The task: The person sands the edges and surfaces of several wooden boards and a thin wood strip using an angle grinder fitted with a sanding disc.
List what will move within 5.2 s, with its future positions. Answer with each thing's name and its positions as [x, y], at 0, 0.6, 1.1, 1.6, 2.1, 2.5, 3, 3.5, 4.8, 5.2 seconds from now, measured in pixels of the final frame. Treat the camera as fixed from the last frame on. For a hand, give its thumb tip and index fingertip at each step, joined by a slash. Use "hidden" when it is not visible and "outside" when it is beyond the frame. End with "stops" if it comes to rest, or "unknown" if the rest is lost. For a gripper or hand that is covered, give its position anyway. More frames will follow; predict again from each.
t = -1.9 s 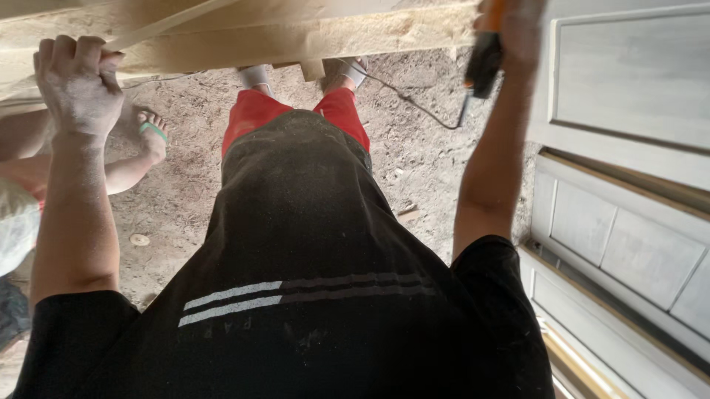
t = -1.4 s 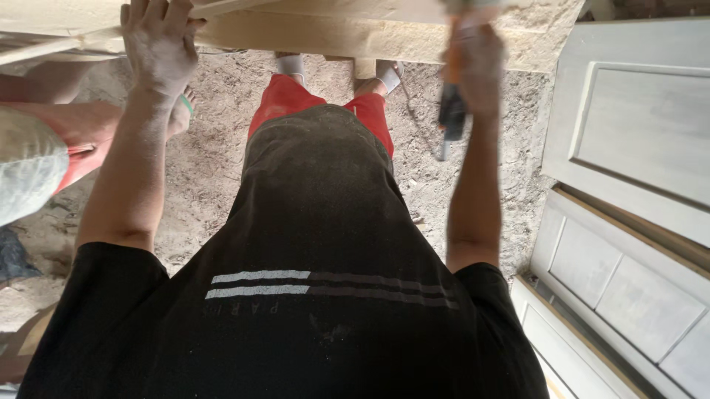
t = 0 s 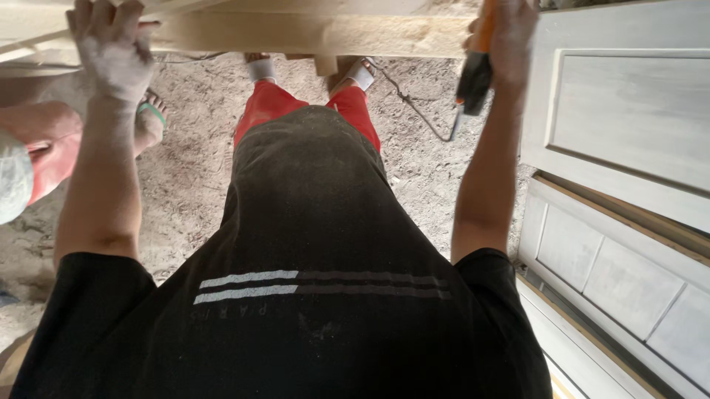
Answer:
orange and black angle grinder: [484, 33] [369, 75] [567, 33] [447, 52] [326, 67] [484, 43] [567, 34] [374, 63] [515, 72] [344, 60]
thin wood strip: [161, 13] [198, 16] [214, 30] [184, 13] [181, 4] outside [198, 4] outside outside outside
left hand: [128, 30]/[138, 20] [181, 31]/[173, 25] [162, 55]/[164, 58] [170, 19]/[180, 10] outside [140, 8]/[148, 9] [170, 18]/[171, 2] outside/[166, 6] [149, 7]/[145, 8] [208, 2]/[214, 7]
right hand: outside/[490, 5] [356, 51]/[361, 55] outside/[573, 11] [461, 11]/[448, 25] [307, 60]/[317, 54] [503, 5]/[485, 16] [596, 3]/[558, 11] [362, 45]/[368, 45] [551, 52]/[508, 51] [337, 44]/[338, 55]

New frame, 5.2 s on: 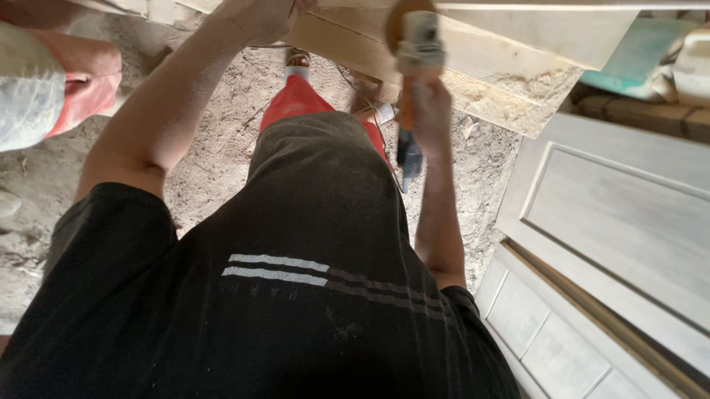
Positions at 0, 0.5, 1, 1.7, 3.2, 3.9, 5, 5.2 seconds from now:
orange and black angle grinder: [413, 91] [447, 84] [597, 77] [384, 77] [393, 78] [587, 58] [529, 78] [604, 66]
thin wood strip: [361, 3] [314, 1] outside [309, 3] [286, 2] hidden [286, 7] [288, 7]
left hand: [310, 2]/[310, 7] [299, 8]/[290, 3] [290, 7]/[269, 17] outside/[281, 3] [255, 2]/outside outside/[258, 8] outside/[259, 19] [236, 15]/[246, 30]
right hand: [416, 77]/[406, 85] [438, 55]/[443, 50] [640, 49]/[604, 55] [375, 62]/[379, 66] [382, 55]/[385, 50] [626, 30]/[588, 39] [557, 47]/[531, 59] [645, 33]/[609, 48]

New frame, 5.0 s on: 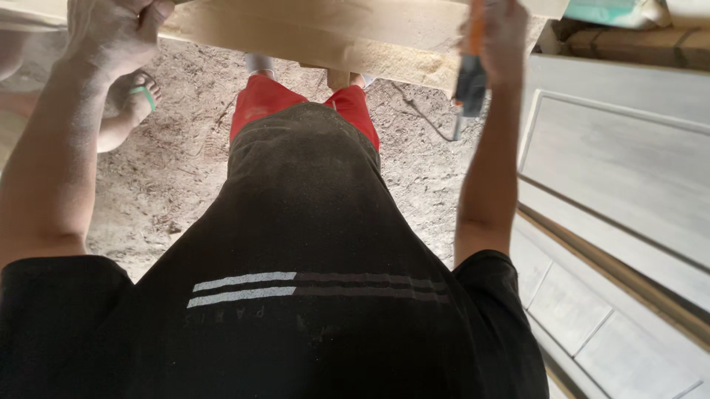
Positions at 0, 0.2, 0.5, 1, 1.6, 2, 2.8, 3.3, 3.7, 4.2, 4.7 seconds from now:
orange and black angle grinder: [475, 33] [554, 7] [458, 34] [331, 59] [534, 7] [392, 51] [502, 19] [426, 43] [349, 58] [512, 23] [421, 45]
thin wood strip: [183, 2] [186, 2] [189, 1] outside [190, 3] [212, 5] [215, 3] outside outside outside outside
left hand: outside/[156, 21] [133, 20]/[149, 36] [165, 7]/[167, 24] [184, 10]/[183, 12] [169, 20]/[168, 14] [188, 24]/[177, 27] [186, 23]/[180, 28] outside/[196, 8] [215, 1]/[213, 3] [192, 5]/[187, 11] outside/[202, 12]
right hand: outside/[475, 10] outside outside/[460, 3] [308, 44]/[318, 40] outside [378, 19]/[381, 20] outside outside/[422, 12] [334, 39]/[337, 47] outside [423, 6]/[420, 12]

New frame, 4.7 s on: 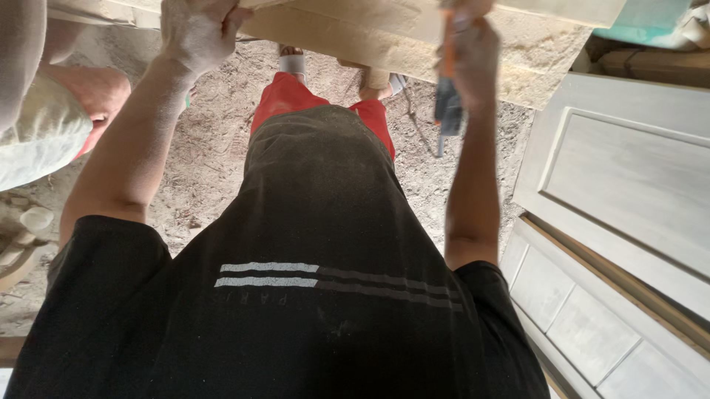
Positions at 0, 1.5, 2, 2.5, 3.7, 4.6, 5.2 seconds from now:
orange and black angle grinder: [449, 58] [366, 68] [518, 59] [498, 49] [494, 40] [584, 47] [414, 59]
thin wood strip: [264, 3] [275, 9] [271, 4] [275, 4] [286, 0] [270, 2] [279, 1]
left hand: [243, 5]/[240, 16] [242, 12]/[241, 5] [222, 15]/[218, 11] [231, 24]/[229, 26] [228, 27]/[228, 35] [216, 25]/[218, 43] [232, 14]/[225, 39]
right hand: [454, 19]/[451, 25] [352, 60]/[358, 66] [554, 17]/[524, 36] [485, 43]/[506, 10] [486, 32]/[509, 17] [588, 27]/[594, 25] [396, 44]/[401, 26]

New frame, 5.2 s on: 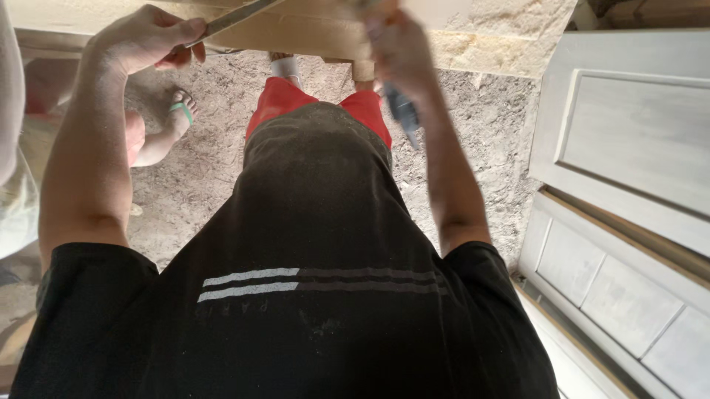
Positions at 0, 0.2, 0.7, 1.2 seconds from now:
orange and black angle grinder: [386, 50] [325, 57] outside outside
thin wood strip: [244, 13] [226, 21] outside outside
left hand: [200, 34]/[198, 60] [204, 30]/[200, 62] [189, 34]/[190, 64] [175, 20]/[163, 32]
right hand: [365, 37]/[368, 19] [311, 55]/[323, 59] outside outside

